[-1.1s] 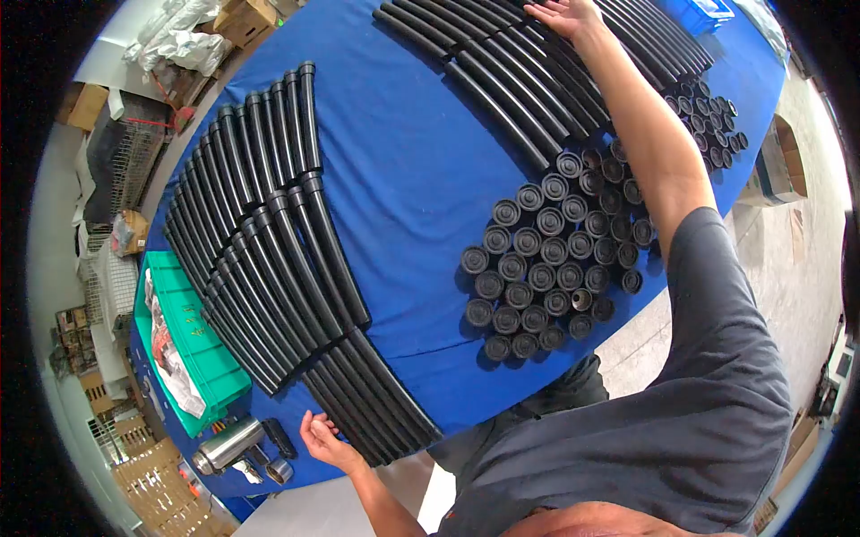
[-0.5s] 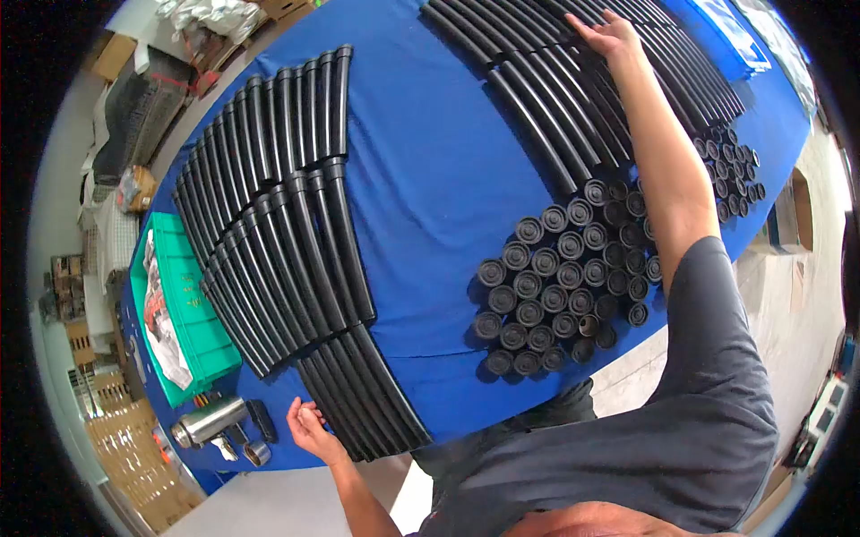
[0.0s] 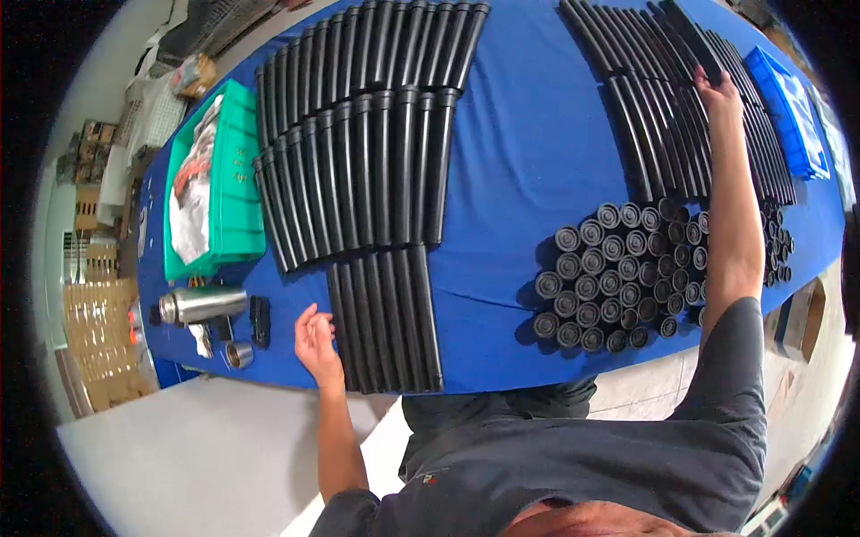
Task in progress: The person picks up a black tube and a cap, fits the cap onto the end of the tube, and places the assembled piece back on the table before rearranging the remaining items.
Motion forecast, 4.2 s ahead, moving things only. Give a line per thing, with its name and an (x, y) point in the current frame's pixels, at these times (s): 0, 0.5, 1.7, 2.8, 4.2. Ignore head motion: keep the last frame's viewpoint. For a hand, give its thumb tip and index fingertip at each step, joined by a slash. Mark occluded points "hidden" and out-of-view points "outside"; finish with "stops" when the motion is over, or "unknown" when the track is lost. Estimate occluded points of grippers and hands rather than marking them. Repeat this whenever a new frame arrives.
bunch of three black tubes: (692, 40) (652, 5) (313, 348) (311, 331) (332, 329)
row of uncapped black tubes: (384, 320) (384, 320) (384, 320) (384, 320) (404, 320)
left hand: (321, 319)/(314, 306) (311, 320)/(308, 309) (323, 368)/(294, 341) (330, 355)/(309, 338) (342, 338)/(322, 321)
right hand: (722, 70)/(711, 66) (710, 38)/(696, 32) (285, 303)/(303, 292) (404, 354)/(403, 299) (440, 396)/(435, 335)

